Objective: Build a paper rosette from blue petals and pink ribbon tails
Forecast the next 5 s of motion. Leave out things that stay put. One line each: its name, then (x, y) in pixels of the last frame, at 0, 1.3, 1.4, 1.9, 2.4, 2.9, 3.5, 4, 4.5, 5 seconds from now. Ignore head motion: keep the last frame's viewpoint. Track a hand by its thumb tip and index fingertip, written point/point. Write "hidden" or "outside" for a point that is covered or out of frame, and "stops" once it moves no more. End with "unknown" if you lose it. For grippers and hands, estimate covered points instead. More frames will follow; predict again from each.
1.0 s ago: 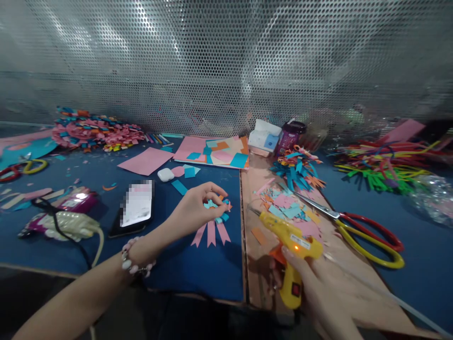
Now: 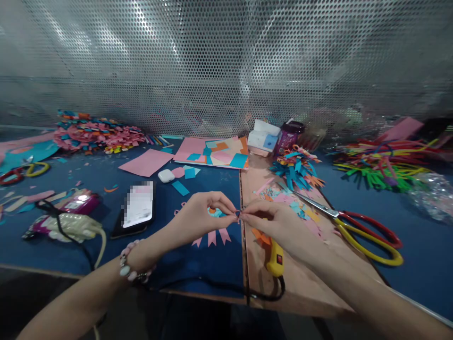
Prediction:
small pink paper loop: (238, 215) (235, 215) (235, 215) (234, 216) (234, 216) (234, 216) (234, 217) (235, 218) (238, 223) (241, 225)
left hand: (237, 218)/(236, 213) (231, 216)/(228, 204) (230, 216)/(228, 204) (230, 216)/(227, 205) (231, 217)/(228, 206) (231, 218)/(228, 208) (230, 219)/(228, 208) (232, 219)/(228, 208) (238, 226)/(232, 213) (238, 223)/(234, 215)
right hand: (241, 216)/(240, 220) (240, 215)/(238, 221) (240, 215)/(239, 222) (238, 215)/(238, 223) (239, 216)/(239, 224) (240, 217)/(240, 225) (240, 218)/(240, 225) (242, 216)/(240, 218) (249, 224)/(241, 220) (253, 226)/(243, 225)

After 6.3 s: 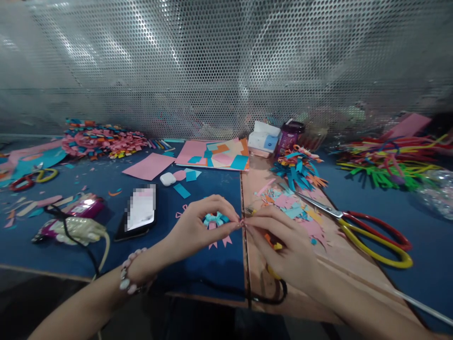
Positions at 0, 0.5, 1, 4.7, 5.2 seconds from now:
small pink paper loop: (242, 222) (243, 224) (243, 225) (252, 262) (254, 263)
left hand: (239, 227)/(238, 226) (241, 229)/(240, 229) (241, 229)/(240, 230) (242, 268)/(251, 265) (244, 273)/(252, 266)
right hand: (252, 227)/(243, 225) (252, 228)/(243, 226) (253, 230)/(243, 229) (266, 267)/(257, 270) (266, 266)/(259, 273)

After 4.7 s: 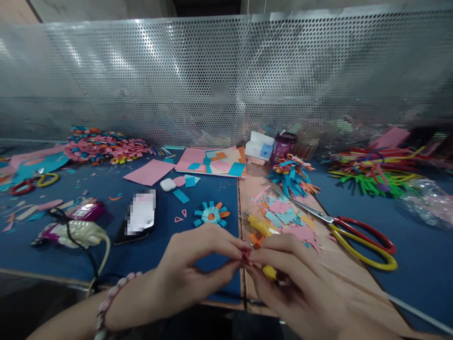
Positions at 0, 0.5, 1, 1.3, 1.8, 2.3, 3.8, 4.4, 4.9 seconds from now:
small pink paper loop: (245, 256) (247, 258) (247, 255) (244, 255) (244, 255) (243, 255) (237, 229) (235, 221) (238, 228)
left hand: (236, 263)/(244, 259) (238, 268)/(246, 261) (246, 274)/(250, 257) (245, 267)/(251, 262) (244, 263)/(252, 262) (240, 259)/(252, 260) (240, 236)/(251, 237) (238, 231)/(244, 230) (242, 238)/(247, 242)
right hand: (258, 260)/(249, 261) (258, 260)/(250, 265) (257, 257)/(250, 262) (254, 259)/(248, 263) (256, 256)/(250, 259) (261, 267)/(248, 260) (253, 252)/(239, 238) (255, 249)/(235, 229) (259, 232)/(248, 225)

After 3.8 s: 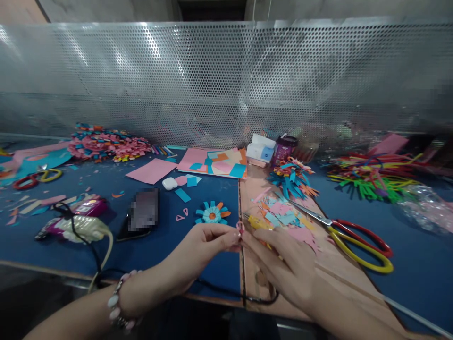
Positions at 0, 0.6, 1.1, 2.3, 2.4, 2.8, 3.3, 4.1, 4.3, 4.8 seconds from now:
yellow hot glue gun: (263, 234) (263, 234) (263, 234) (263, 234) (263, 234) (263, 234) (263, 234) (247, 209) (244, 205) (231, 181)
small pink paper loop: (239, 228) (237, 219) (240, 226) (240, 234) (238, 234) (224, 216) (199, 199) (202, 201) (204, 201) (203, 197)
left hand: (242, 234)/(252, 235) (240, 229)/(245, 229) (243, 236)/(248, 240) (238, 234)/(240, 234) (237, 233)/(239, 234) (225, 221)/(224, 221) (200, 198)/(198, 200) (202, 199)/(200, 203) (203, 200)/(202, 204) (201, 196)/(200, 201)
right hand: (254, 250)/(240, 236) (256, 247)/(238, 227) (261, 231)/(250, 224) (246, 233)/(243, 240) (244, 232)/(241, 239) (228, 213)/(228, 222) (257, 240)/(280, 260) (257, 220)/(267, 231) (248, 216)/(263, 226) (247, 209)/(244, 216)

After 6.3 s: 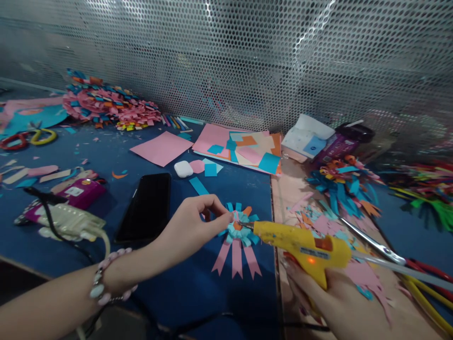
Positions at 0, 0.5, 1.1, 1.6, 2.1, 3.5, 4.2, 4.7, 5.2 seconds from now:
yellow hot glue gun: (306, 248) (307, 247) (308, 246) (292, 223) (292, 217) stops
paper rosette with blue petals and pink tails: (237, 234) (237, 234) (237, 234) (237, 234) (237, 243) stops
small pink paper loop: (235, 217) (235, 215) (232, 209) (230, 204) (228, 207) (240, 228) (239, 228) hidden hidden
left hand: (235, 213)/(228, 224) (231, 213)/(226, 221) (231, 208)/(224, 217) (227, 201)/(223, 209) (228, 203)/(224, 211) (236, 229)/(238, 233) (235, 232)/(237, 238) stops

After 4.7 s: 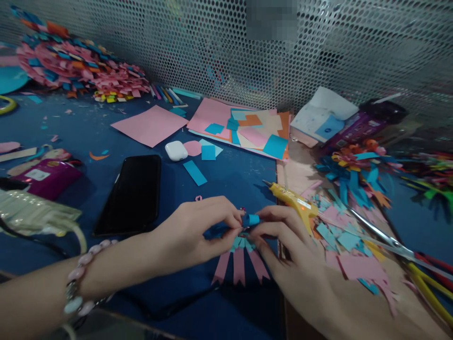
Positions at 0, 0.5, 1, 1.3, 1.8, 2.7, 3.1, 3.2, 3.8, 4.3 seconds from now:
yellow hot glue gun: (299, 206) (299, 206) (299, 206) (299, 206) (299, 206) (299, 206) (299, 206) (299, 206) (298, 211) (325, 216)
small pink paper loop: (199, 198) (199, 198) (199, 198) (199, 198) hidden hidden (199, 204) (198, 203) (210, 202) (221, 199)
left hand: (239, 229)/(239, 237) (237, 230)/(240, 238) (237, 231)/(238, 237) (236, 231)/(238, 238) (237, 227)/(245, 224) (221, 190)/(225, 186) (200, 196)/(198, 200) (201, 198)/(198, 201) (211, 196)/(205, 197) (216, 192)/(210, 186)
right hand: (259, 230)/(254, 238) (257, 230)/(254, 237) (256, 231)/(254, 237) (256, 230)/(254, 237) (253, 229)/(258, 228) (252, 214)/(265, 188) (240, 216)/(261, 172) (248, 215)/(263, 178) (298, 219)/(318, 241) (333, 232)/(318, 235)

